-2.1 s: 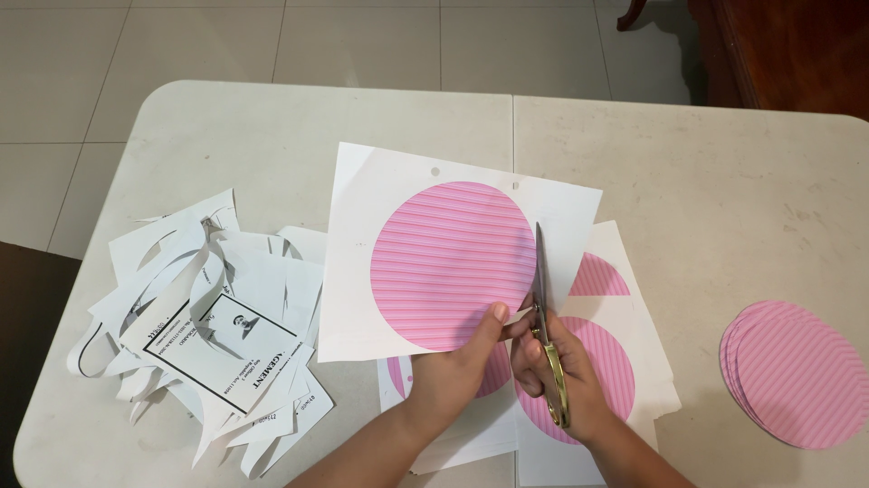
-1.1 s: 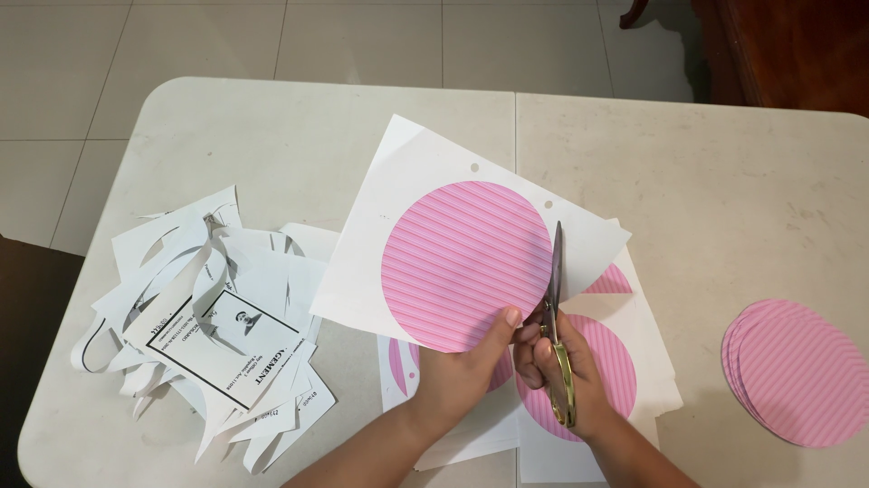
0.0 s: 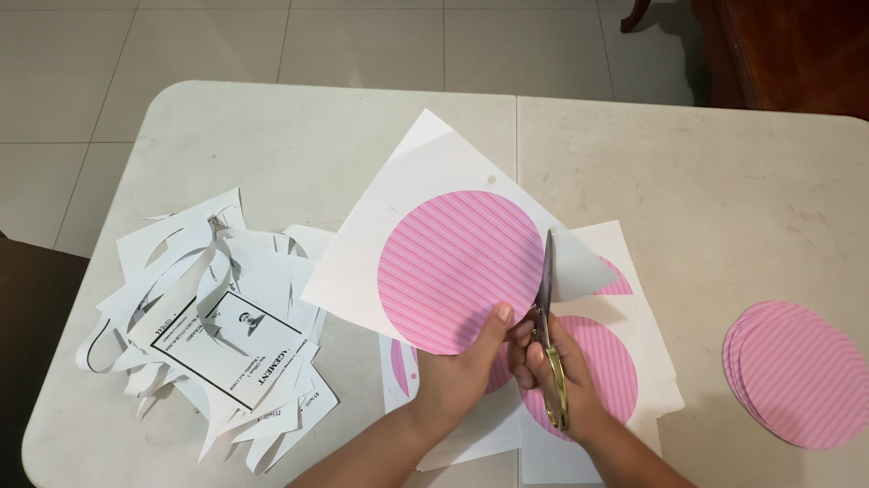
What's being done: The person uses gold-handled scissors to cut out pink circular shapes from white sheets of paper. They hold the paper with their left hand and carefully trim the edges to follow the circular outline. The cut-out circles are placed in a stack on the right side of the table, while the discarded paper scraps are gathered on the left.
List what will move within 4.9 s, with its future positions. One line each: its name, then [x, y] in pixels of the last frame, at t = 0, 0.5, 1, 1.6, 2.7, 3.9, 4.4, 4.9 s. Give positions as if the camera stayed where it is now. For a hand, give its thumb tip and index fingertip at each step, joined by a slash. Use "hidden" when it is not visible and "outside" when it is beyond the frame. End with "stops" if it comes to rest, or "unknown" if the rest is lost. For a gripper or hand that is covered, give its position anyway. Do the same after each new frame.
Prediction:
gold-handled scissors: [546, 329] [544, 328] [533, 328] [545, 328] [536, 332] [521, 338] [529, 339] [536, 334]
white sheet with a pink striped circle: [462, 272] [458, 269] [449, 271] [463, 274] [448, 269] [434, 274] [441, 268] [454, 273]
left hand: [500, 312]/[501, 301] [497, 309]/[495, 295] [503, 315]/[506, 314] [510, 317]/[513, 314] [498, 307]/[496, 297] [496, 308]/[496, 306] [499, 310]/[502, 313] [510, 315]/[517, 336]
right hand: [531, 344]/[519, 342] [529, 341]/[510, 337] [519, 344]/[504, 328] [532, 341]/[520, 343] [521, 350]/[509, 345] [509, 355]/[494, 330] [518, 353]/[502, 354] [526, 347]/[514, 352]

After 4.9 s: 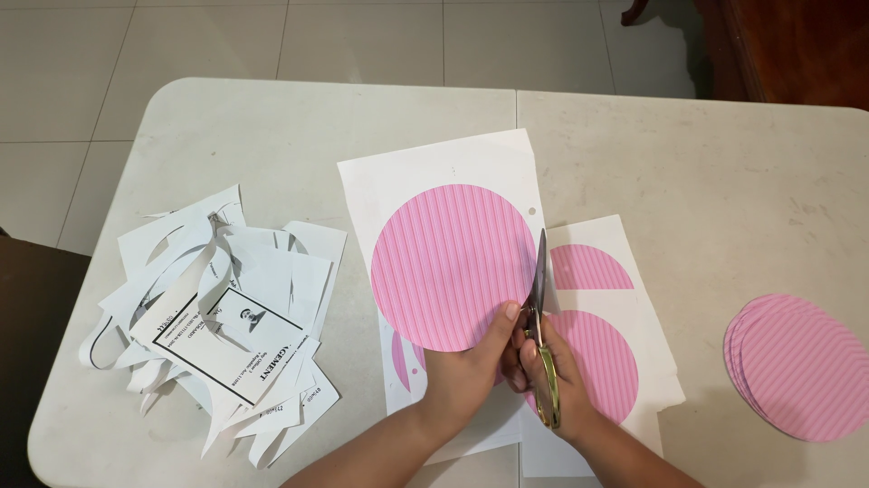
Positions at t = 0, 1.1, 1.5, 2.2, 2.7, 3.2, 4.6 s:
white sheet with a pink striped circle: [454, 267] [434, 268] [445, 271] [442, 274] [435, 271] [440, 273] [449, 275]
left hand: [510, 309]/[517, 331] [494, 302]/[495, 294] [503, 305]/[507, 320] [499, 305]/[509, 319] [496, 300]/[504, 311] [501, 304]/[509, 318] [507, 306]/[511, 328]
right hand: [526, 341]/[515, 347] [512, 346]/[497, 329] [521, 351]/[505, 352] [516, 349]/[496, 328] [514, 351]/[502, 350] [515, 345]/[494, 323] [522, 346]/[511, 352]

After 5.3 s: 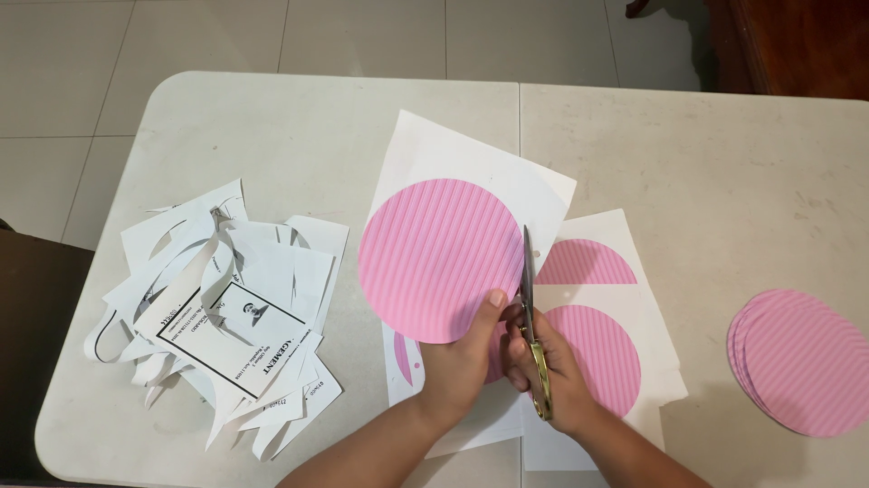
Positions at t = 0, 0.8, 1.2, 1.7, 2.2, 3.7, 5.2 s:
left hand: [495, 296]/[495, 290] [504, 299]/[511, 307] [495, 292]/[499, 290] [507, 302]/[511, 305] [498, 299]/[495, 287] [496, 290]/[496, 280] [502, 295]/[502, 289]
right hand: [514, 338]/[495, 321] [524, 337]/[501, 322] [518, 338]/[497, 327] [529, 333]/[509, 332] [524, 331]/[499, 321] [518, 333]/[497, 324] [526, 335]/[507, 325]

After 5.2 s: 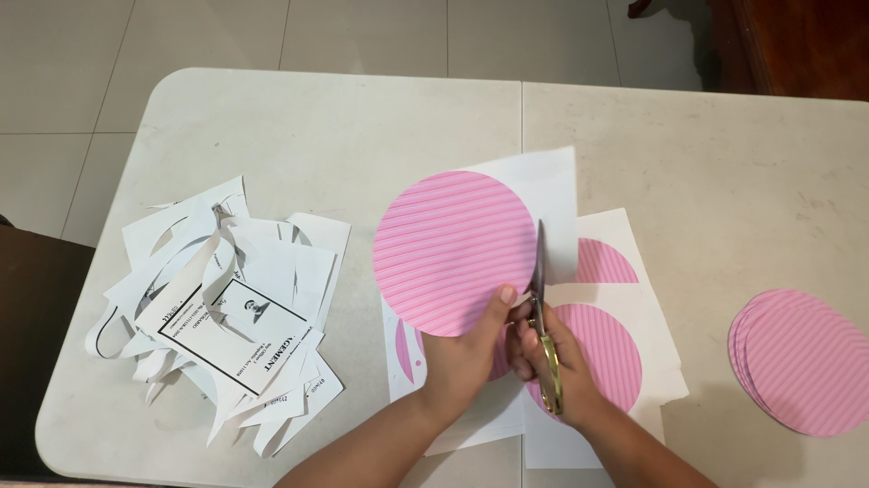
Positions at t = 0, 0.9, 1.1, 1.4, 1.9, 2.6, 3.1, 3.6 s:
left hand: [504, 292]/[505, 285] [503, 296]/[504, 287] [504, 292]/[505, 289] [515, 297]/[520, 310] [510, 298]/[516, 299] [501, 289]/[505, 286] [514, 300]/[523, 316] [506, 297]/[509, 294]

